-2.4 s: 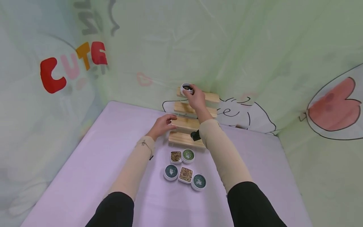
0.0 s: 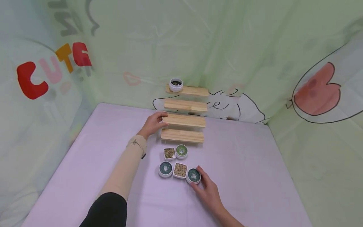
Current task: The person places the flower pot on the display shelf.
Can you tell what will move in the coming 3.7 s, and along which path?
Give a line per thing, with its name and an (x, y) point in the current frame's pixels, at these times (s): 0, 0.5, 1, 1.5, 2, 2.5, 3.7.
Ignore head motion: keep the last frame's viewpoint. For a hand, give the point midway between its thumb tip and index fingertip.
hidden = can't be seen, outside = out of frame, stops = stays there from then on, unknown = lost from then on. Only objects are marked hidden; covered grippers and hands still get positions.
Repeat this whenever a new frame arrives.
round white pot with teal filling: (193, 176) (194, 175) (194, 173) (197, 162) (202, 134) (203, 110) (199, 89)
right hand: (201, 175) (201, 175) (201, 174) (205, 161) (210, 134) (211, 108) (208, 87)

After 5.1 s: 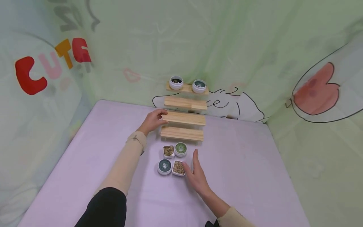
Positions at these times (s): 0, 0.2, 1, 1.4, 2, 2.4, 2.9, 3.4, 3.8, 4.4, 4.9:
square white pot with tan pebbles: (179, 168) (179, 168) (180, 168) (181, 165) (186, 158) (188, 142) (184, 122) (180, 105) (179, 102) (177, 98) (177, 98)
right hand: (198, 155) (194, 160) (189, 164) (190, 162) (195, 155) (197, 139) (194, 118) (190, 103) (189, 100) (188, 95) (184, 97)

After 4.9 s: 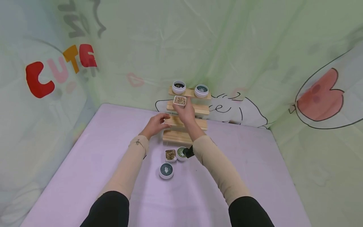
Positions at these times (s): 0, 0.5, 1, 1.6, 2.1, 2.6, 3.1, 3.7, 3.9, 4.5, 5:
round white pot with green filling: (182, 153) (182, 153) (182, 153) (182, 153) (183, 152) (182, 152) (183, 152) (182, 153) (184, 154) (191, 137) (200, 113)
right hand: (187, 101) (194, 114) (199, 129) (197, 150) (192, 152) (192, 149) (192, 149) (192, 151) (192, 152) (200, 135) (211, 111)

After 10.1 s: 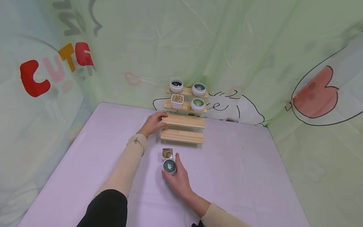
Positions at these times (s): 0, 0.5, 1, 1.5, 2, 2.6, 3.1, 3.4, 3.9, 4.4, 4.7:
round white pot with teal filling: (169, 166) (176, 147) (178, 125) (176, 119) stops
right hand: (179, 161) (185, 142) (187, 121) (186, 116) (186, 114) (186, 113) (189, 119) (191, 124) (186, 138) (180, 151) (179, 154)

